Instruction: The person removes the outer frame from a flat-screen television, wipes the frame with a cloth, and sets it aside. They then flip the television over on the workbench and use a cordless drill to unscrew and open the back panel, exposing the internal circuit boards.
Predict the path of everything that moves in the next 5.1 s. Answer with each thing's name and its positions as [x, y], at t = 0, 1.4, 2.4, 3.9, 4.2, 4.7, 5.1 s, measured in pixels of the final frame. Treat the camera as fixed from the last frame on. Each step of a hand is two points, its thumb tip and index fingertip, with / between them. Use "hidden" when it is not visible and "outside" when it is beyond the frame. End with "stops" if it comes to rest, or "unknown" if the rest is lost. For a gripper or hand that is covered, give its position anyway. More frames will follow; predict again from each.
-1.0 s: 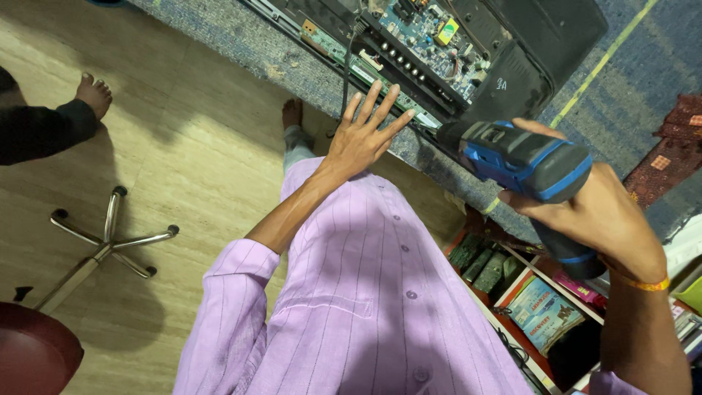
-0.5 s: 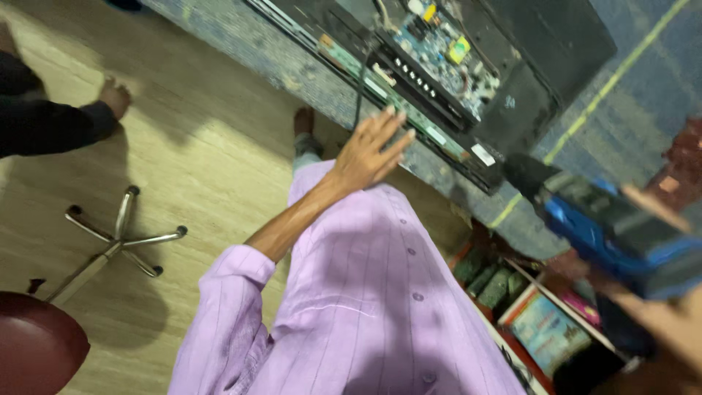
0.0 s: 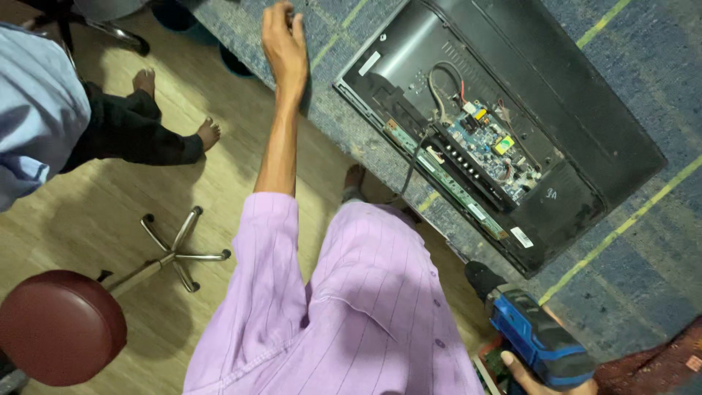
blue and black cordless drill: [534, 335] [463, 361] outside [570, 355] [567, 361] outside outside
left hand: [300, 7]/outside [432, 206]/[433, 216] [488, 277]/[492, 287] outside [384, 12]/outside [372, 121]/[374, 123] [459, 306]/[453, 296]
right hand: [508, 353]/[525, 311] [435, 363]/[479, 347] [482, 389]/[530, 394] [515, 345]/[543, 336] [518, 355]/[549, 345] outside outside

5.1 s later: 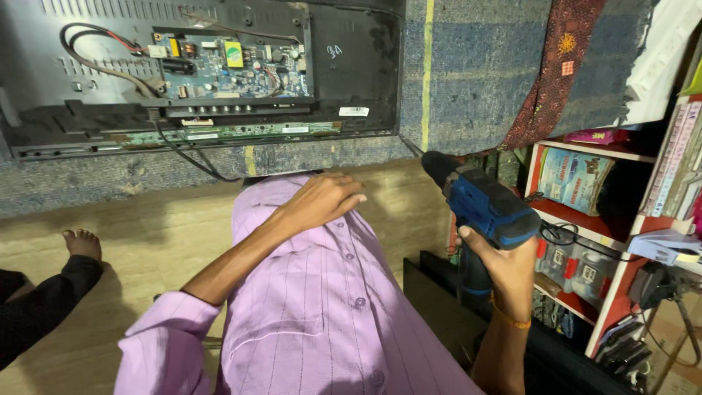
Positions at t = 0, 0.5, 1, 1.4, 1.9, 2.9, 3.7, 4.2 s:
blue and black cordless drill: [488, 206] [488, 202] [493, 199] [495, 192] [513, 163] [500, 163] [527, 159] [461, 81]
left hand: [361, 201]/[354, 196] [353, 183]/[349, 181] [352, 182]/[349, 180] [352, 183]/[349, 180] [350, 184]/[346, 181] [346, 185]/[343, 182] [350, 183]/[345, 181] [343, 185]/[338, 180]
right hand: [462, 230]/[481, 190] [465, 225]/[487, 188] [471, 226]/[499, 181] [472, 219]/[495, 173] [494, 190]/[509, 140] [481, 195]/[485, 152] [504, 190]/[520, 135] [475, 108]/[467, 72]

